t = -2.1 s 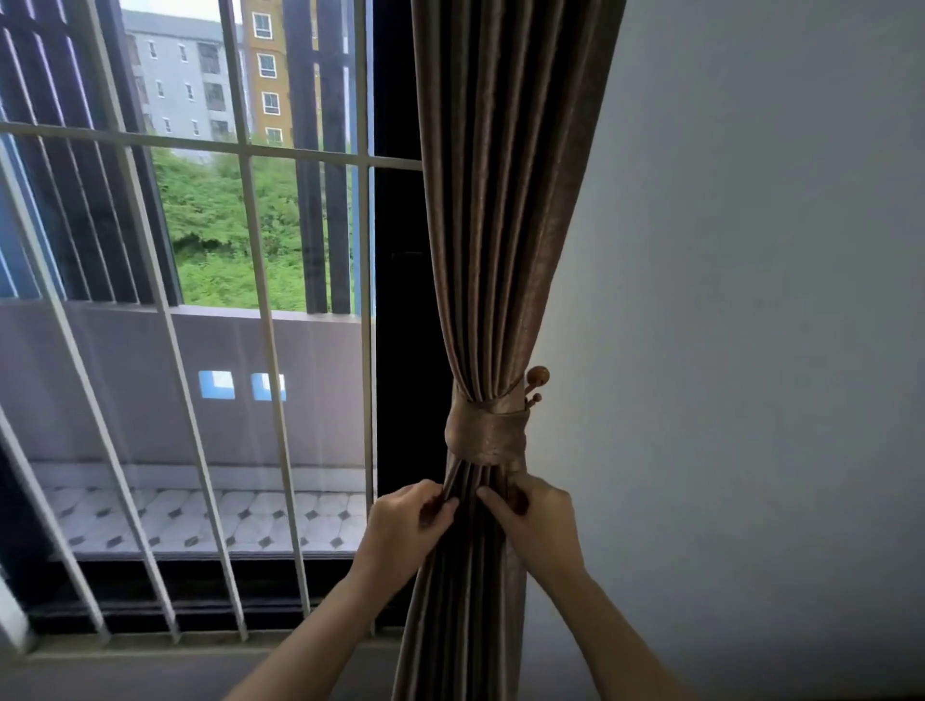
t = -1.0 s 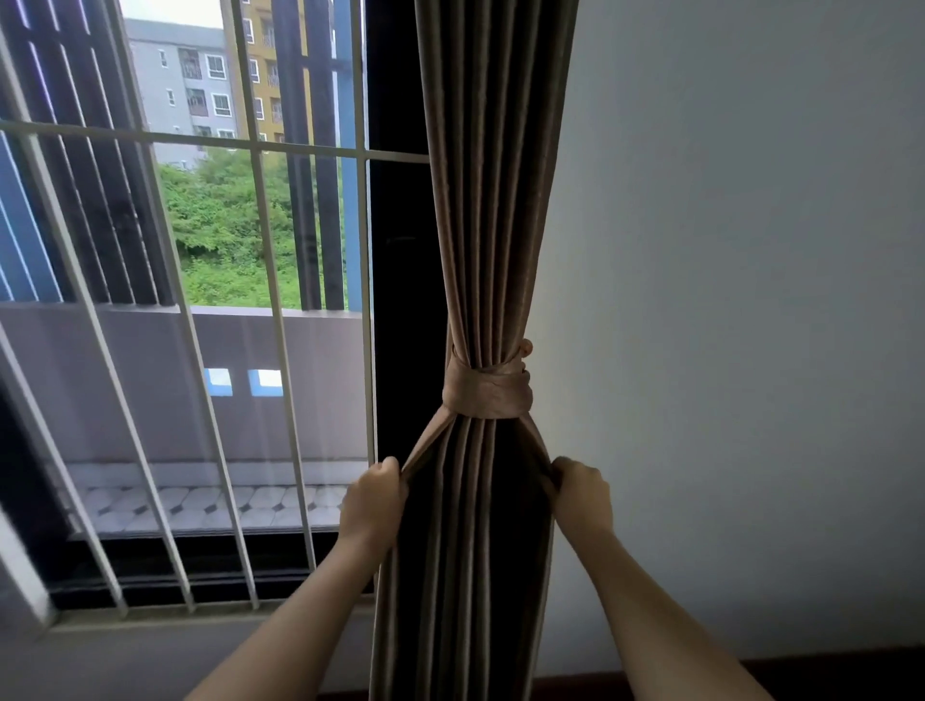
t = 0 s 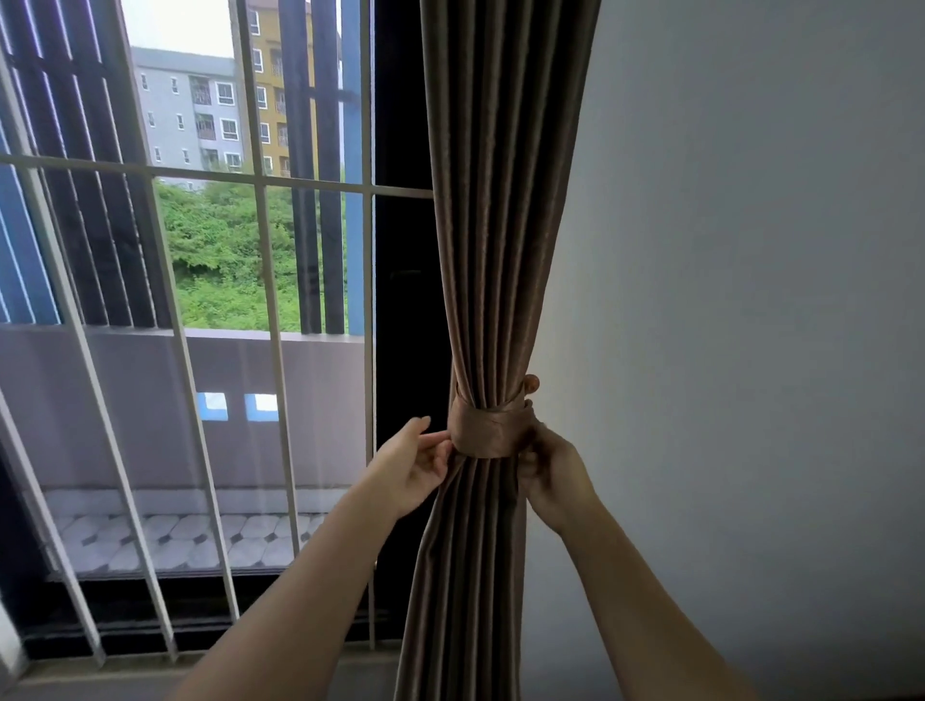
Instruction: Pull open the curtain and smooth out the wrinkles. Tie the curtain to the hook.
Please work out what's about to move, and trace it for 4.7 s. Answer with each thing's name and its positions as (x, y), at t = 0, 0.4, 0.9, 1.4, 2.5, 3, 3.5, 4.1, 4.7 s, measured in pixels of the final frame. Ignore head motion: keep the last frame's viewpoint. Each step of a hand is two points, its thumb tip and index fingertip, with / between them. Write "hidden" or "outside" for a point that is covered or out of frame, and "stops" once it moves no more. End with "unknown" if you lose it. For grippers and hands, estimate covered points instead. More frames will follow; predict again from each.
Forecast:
brown fabric tieback: (488, 432) (496, 430) (493, 455) (509, 449) hidden hidden hidden hidden hidden
left hand: (436, 426)/(457, 438) (465, 421)/(467, 424) (459, 456)/(464, 451) (392, 386)/(396, 381) outside outside unknown
right hand: (529, 431)/(520, 431) (529, 430)/(522, 424) (526, 450)/(516, 457) (432, 434)/(426, 418) outside outside unknown

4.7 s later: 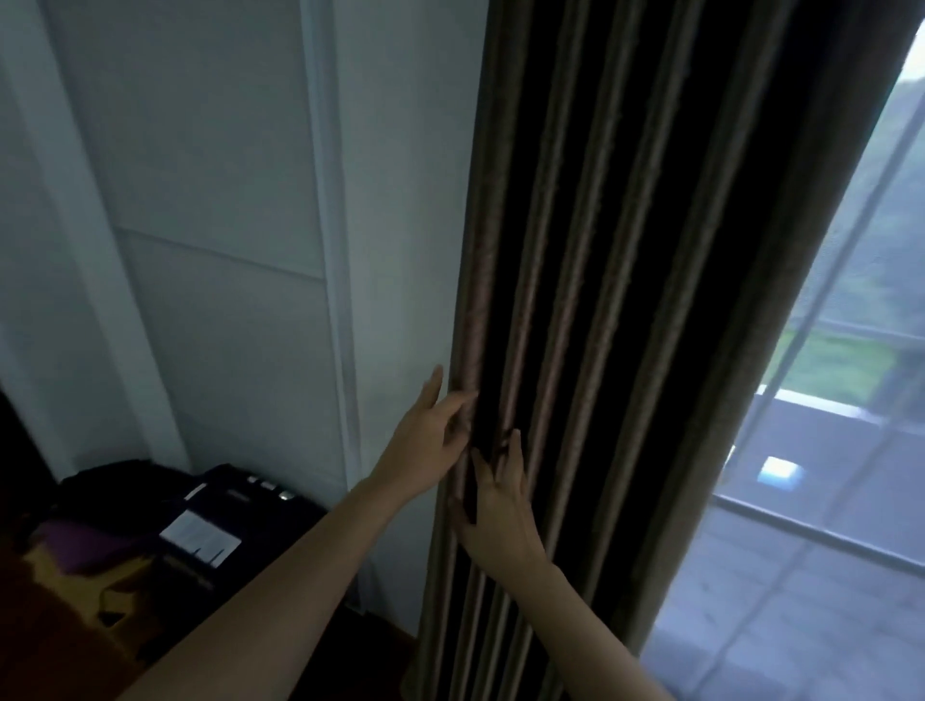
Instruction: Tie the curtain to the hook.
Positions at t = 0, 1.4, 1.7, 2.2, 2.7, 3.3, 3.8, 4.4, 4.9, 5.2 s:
brown pleated curtain: (614, 332) (589, 404) (591, 402) (601, 393) (597, 390) (590, 398) (587, 410) (611, 425) (592, 426) (589, 422)
left hand: (471, 419)/(479, 380) (445, 432)/(461, 439) (483, 447)/(459, 446) (458, 431)/(446, 440) (464, 432)/(450, 442) (456, 443)/(440, 447) (475, 445)/(461, 453) (517, 466)/(496, 465) (490, 458)/(477, 462) (490, 453)/(475, 459)
right hand: (451, 489)/(477, 433) (441, 552)/(455, 497) (434, 559)/(448, 508) (492, 470)/(514, 427) (447, 552)/(456, 511) (512, 468)/(533, 430) (472, 560)/(482, 508) (469, 579)/(472, 550) (584, 443)/(627, 428) (541, 491)/(553, 474)

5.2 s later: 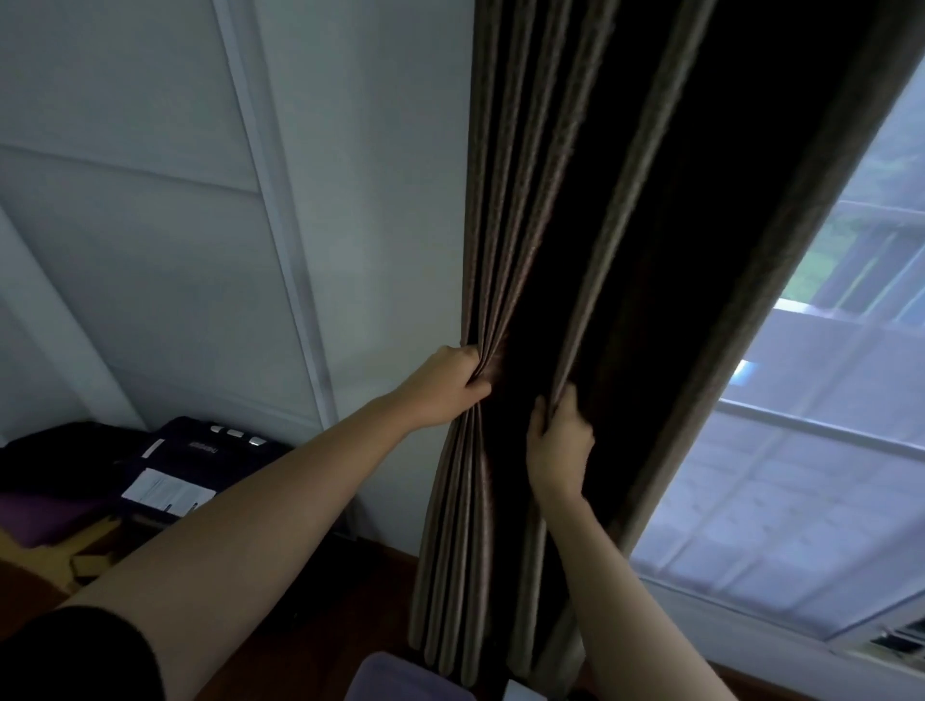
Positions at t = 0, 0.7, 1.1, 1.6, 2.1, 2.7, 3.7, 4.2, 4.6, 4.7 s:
brown pleated curtain: (585, 335) (587, 337) (586, 338) (526, 333) (531, 335) (519, 328) (508, 311) (467, 310) (409, 291) (385, 282)
left hand: (483, 378)/(469, 386) (514, 395)/(509, 375) (493, 382)/(486, 379) (499, 383)/(504, 377) (506, 382)/(518, 369) (491, 382)/(506, 356) (475, 362)/(474, 372) (450, 381)/(472, 369) (418, 345)/(409, 324) (395, 327)/(388, 308)
right hand: (539, 412)/(549, 394) (480, 471)/(489, 432) (601, 408)/(678, 381) (524, 455)/(523, 389) (492, 464)/(503, 398) (548, 337)/(526, 332) (519, 355)/(495, 342) unknown

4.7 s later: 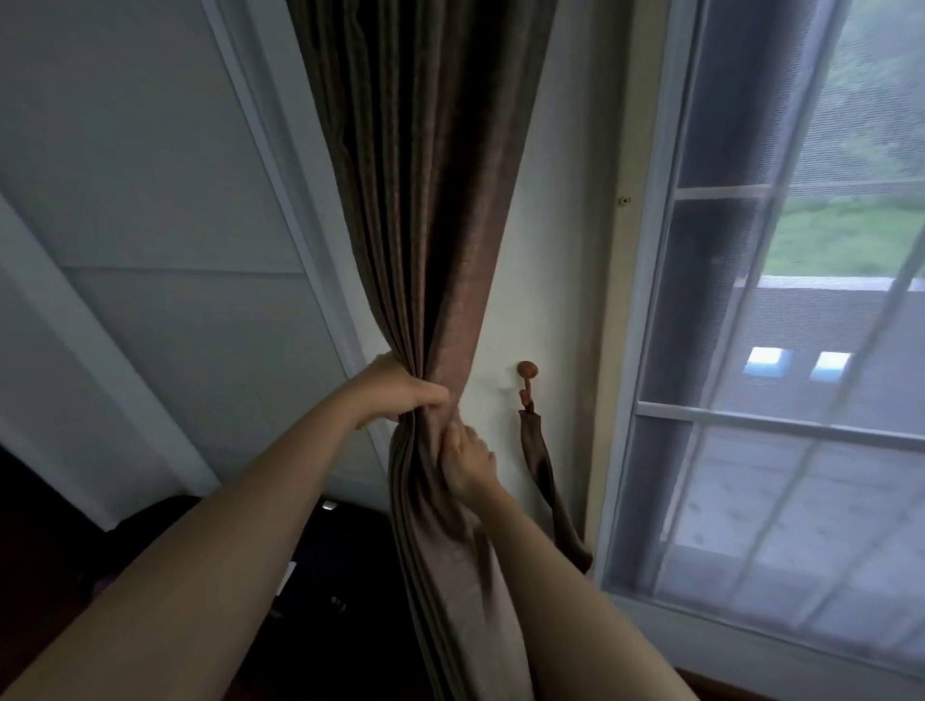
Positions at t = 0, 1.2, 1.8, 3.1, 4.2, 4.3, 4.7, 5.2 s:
brown pleated curtain: (434, 347) (573, 348) (648, 343) (623, 346) (657, 355) (661, 354) (642, 346) (643, 354)
brown fabric tieback: (549, 489) (690, 474) (656, 484) (596, 476) (580, 505) (574, 497) (607, 495) (617, 508)
left hand: (450, 397)/(440, 375) (594, 415)/(571, 383) (671, 425)/(656, 410) (559, 443)/(583, 414) (568, 480)/(559, 474) (564, 467)/(575, 449) (603, 389)/(608, 373) (604, 416)/(627, 432)
right hand: (437, 425)/(440, 417) (685, 462)/(709, 469) (641, 468)/(636, 461) (585, 459)/(614, 437) (617, 446)/(638, 427) (617, 446)/(637, 426) (613, 471)/(627, 441) (660, 451)/(647, 417)

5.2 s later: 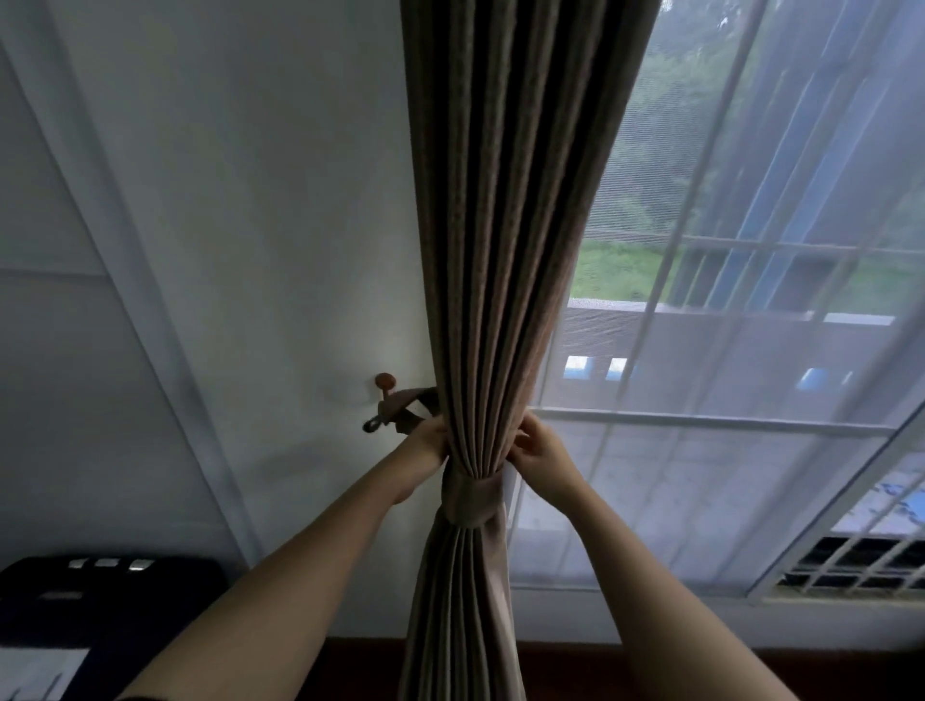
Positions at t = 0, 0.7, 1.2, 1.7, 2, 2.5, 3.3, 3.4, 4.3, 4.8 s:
brown pleated curtain: (487, 361) (475, 365) (480, 362) (473, 364) (480, 363) (481, 366) (474, 338) (469, 339) (462, 370) (417, 390)
brown fabric tieback: (471, 497) (466, 502) (473, 498) (473, 486) (482, 472) (468, 480) (419, 435) (415, 435) (421, 446) (421, 446)
left hand: (457, 418)/(476, 431) (447, 437)/(465, 439) (443, 426)/(450, 429) (444, 442)/(449, 449) (507, 485)/(472, 514) (473, 490)/(474, 484) (384, 405)/(370, 401) (381, 406)/(374, 402) (389, 457)/(394, 443) (388, 515)/(386, 502)
right hand: (503, 445)/(492, 416) (496, 451)/(497, 445) (509, 451)/(500, 427) (529, 473)/(537, 486) (493, 539)/(479, 533) (466, 463)/(515, 394) (423, 397)/(476, 369) (418, 393)/(473, 368) (456, 520)/(459, 480) (412, 508)/(415, 459)

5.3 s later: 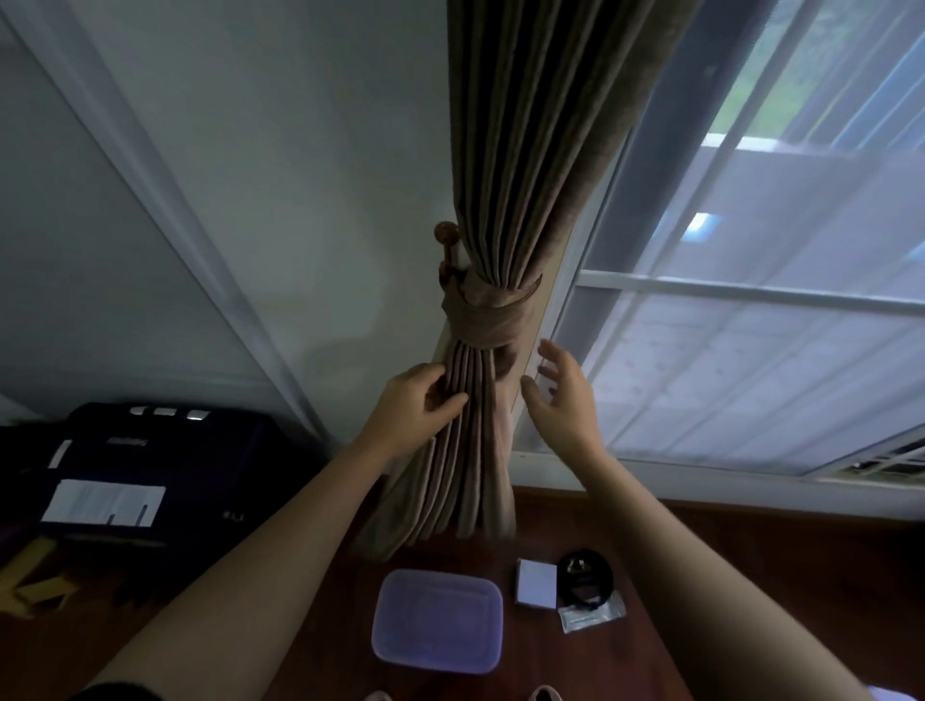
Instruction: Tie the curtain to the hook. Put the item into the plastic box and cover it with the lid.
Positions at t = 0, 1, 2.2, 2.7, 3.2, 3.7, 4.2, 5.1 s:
brown pleated curtain: (503, 246) (512, 238) (531, 256) (532, 254) (464, 335) stops
purple plastic box with lid: (437, 620) (437, 620) (437, 620) (437, 620) (437, 620) (437, 620) (445, 627) (523, 685)
left hand: (465, 392)/(446, 386) (462, 398)/(448, 400) (452, 438)/(441, 439) (450, 427)/(435, 436) (422, 539)/(413, 545) (433, 620)/(408, 600) (405, 623)/(384, 607) (480, 679)/(473, 661)
right hand: (523, 381)/(534, 349) (519, 381)/(521, 383) (519, 444)/(525, 439) (513, 441)/(530, 450) (523, 533)/(545, 549) (514, 637)/(539, 609) (488, 624)/(511, 599) (579, 683)/(588, 671)

